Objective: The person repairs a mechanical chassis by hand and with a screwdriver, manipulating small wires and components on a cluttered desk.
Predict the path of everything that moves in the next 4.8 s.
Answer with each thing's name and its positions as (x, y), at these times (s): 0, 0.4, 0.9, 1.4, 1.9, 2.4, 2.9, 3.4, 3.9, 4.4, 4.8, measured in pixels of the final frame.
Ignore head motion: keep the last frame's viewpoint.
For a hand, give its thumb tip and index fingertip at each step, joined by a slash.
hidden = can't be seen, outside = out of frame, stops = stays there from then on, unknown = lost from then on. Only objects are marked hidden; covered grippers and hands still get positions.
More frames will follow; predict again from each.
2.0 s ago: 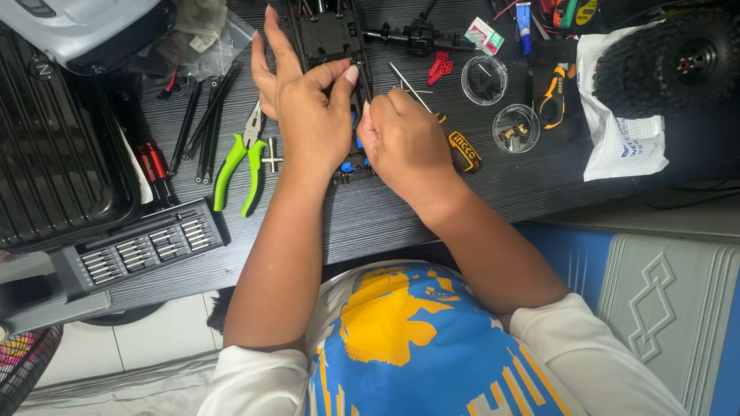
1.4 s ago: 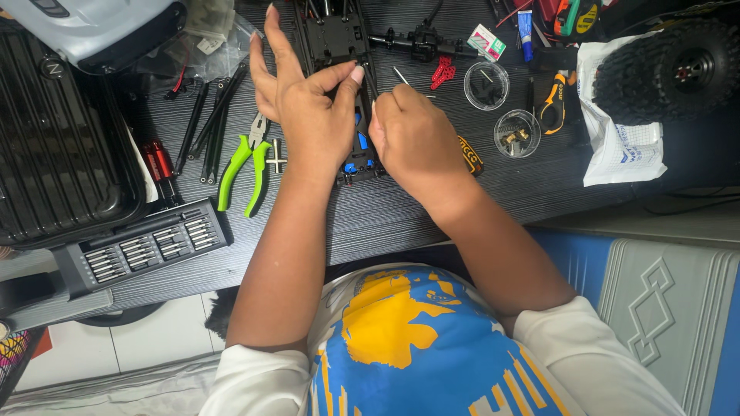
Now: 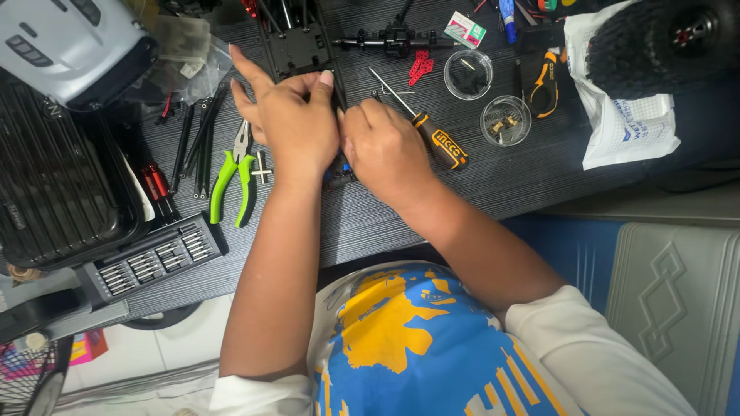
black RC car chassis: (304, 67) (292, 60) (288, 65) (288, 62) (287, 65) (290, 61) (293, 56) (288, 51) (296, 50) stops
black link rod: (340, 98) (334, 95) (333, 103) (332, 110) (332, 112) (335, 108) (337, 108) (332, 99) (339, 99) stops
left hand: (329, 74)/(330, 84) (316, 69)/(220, 54) (317, 68)/(241, 50) (319, 63)/(213, 43) (322, 66)/(208, 42) (331, 75)/(322, 78) (334, 88)/(322, 79) (324, 85)/(317, 75) (334, 86)/(325, 75) stops
right hand: (344, 131)/(352, 130) (344, 134)/(348, 135) (333, 133)/(355, 131) (470, 64)/(473, 59) (450, 72)/(455, 74) (462, 71)/(462, 65) (398, 59)/(402, 60) (350, 53)/(342, 48) (352, 52)/(344, 47) (354, 50)/(345, 44) (353, 49)/(346, 41)

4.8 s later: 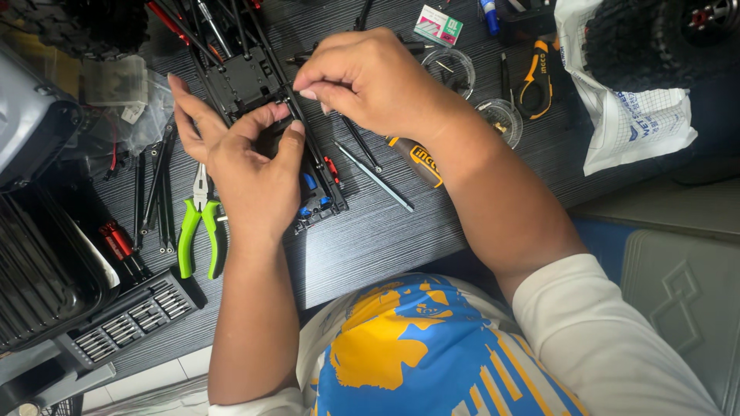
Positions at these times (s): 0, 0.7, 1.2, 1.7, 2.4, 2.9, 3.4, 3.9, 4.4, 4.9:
black RC car chassis: (252, 96) (252, 104) (254, 107) stops
left hand: (300, 131)/(289, 118) (299, 135)/(286, 120) (299, 136)/(292, 126) (293, 136)/(288, 131) stops
right hand: (312, 90)/(302, 83) (308, 96)/(303, 89) (308, 100)/(298, 93) (301, 98)/(302, 98) (307, 100)/(305, 102) (301, 95)/(311, 111) (302, 97)/(305, 101) (296, 90)/(314, 109) (303, 87)/(309, 106) (302, 94)/(311, 107)

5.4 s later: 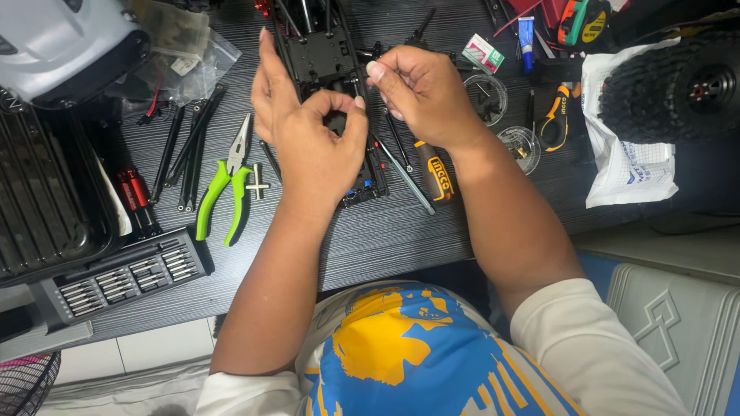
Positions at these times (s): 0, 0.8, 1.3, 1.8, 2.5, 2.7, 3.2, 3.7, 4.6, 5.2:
right hand: (373, 71)/(372, 85) (375, 75)/(371, 76) (374, 70)/(376, 86) (368, 74)/(373, 85) (358, 78)/(356, 83) (356, 78)/(356, 83) (360, 83)/(357, 83) (362, 82)/(359, 77) (373, 157)/(365, 64) (375, 156)/(361, 70)

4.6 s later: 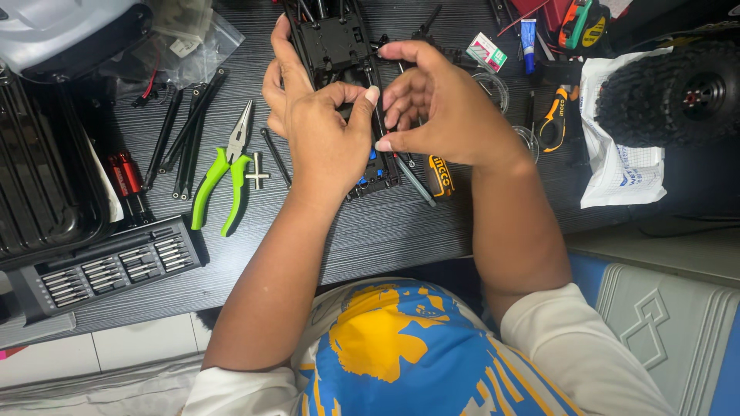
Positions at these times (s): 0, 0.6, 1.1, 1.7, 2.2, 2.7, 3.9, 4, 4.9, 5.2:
left hand: (372, 100)/(365, 101) (373, 99)/(366, 99) (374, 98)/(368, 103) (376, 98)/(367, 104) (377, 96)/(366, 102) (378, 93)/(371, 97) (384, 90)/(375, 88) (381, 99)/(375, 93) (368, 102)/(359, 97) (377, 100)/(369, 103)
right hand: (383, 149)/(381, 55) (385, 149)/(376, 61) (387, 61)/(383, 74) (387, 71)/(380, 68) (396, 158)/(401, 130) (388, 147)/(402, 131) (398, 130)/(412, 128) (397, 132)/(413, 130) (390, 129)/(405, 128) (387, 129)/(402, 128)

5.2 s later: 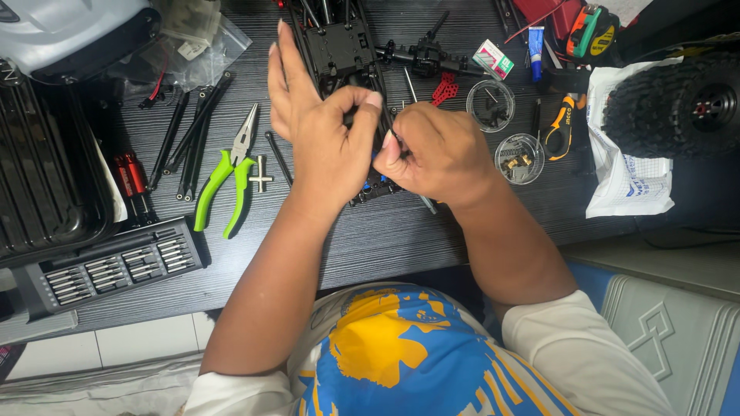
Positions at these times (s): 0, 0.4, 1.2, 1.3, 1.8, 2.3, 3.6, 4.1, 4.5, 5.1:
black link rod: (386, 110) (386, 107) (391, 97) (391, 97) (386, 97) (387, 97) (382, 98) (383, 97) (383, 96) (389, 90)
left hand: (378, 103)/(371, 106) (368, 89)/(360, 92) (365, 93)/(346, 70) (366, 99)/(349, 88) (365, 88)/(360, 78) (368, 82)/(363, 72) (368, 80)/(364, 74) (368, 79)/(363, 75) (367, 83)/(361, 81) (365, 82)/(360, 82)
right hand: (388, 132)/(402, 132) (394, 135)/(405, 133) (393, 114)/(411, 117) (393, 112)/(411, 115) (388, 109)/(399, 112) (388, 107)/(400, 110) (387, 111)/(396, 107) (385, 111)/(395, 110) (385, 113)/(400, 115) (386, 97)/(398, 95)

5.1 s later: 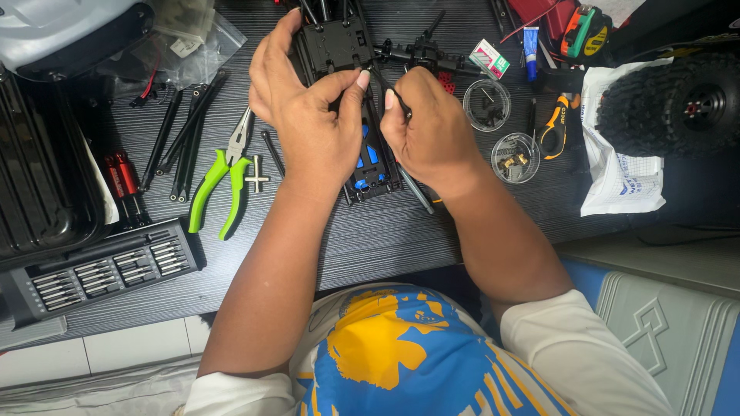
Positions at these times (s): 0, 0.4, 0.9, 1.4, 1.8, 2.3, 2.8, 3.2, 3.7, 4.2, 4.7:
black link rod: (391, 90) (390, 91) (389, 94) (391, 96) (385, 87) (392, 94) (389, 97) (387, 96) (388, 95) (384, 101) (377, 103)
right hand: (387, 98)/(399, 95) (389, 103)/(398, 98) (388, 106)/(399, 101) (389, 105)/(400, 104) (375, 91)/(386, 65) (378, 87)/(378, 68) (375, 89)/(376, 69) (376, 88)/(377, 67) (376, 87)/(378, 68) (367, 123)/(388, 54) (404, 75)/(398, 54)

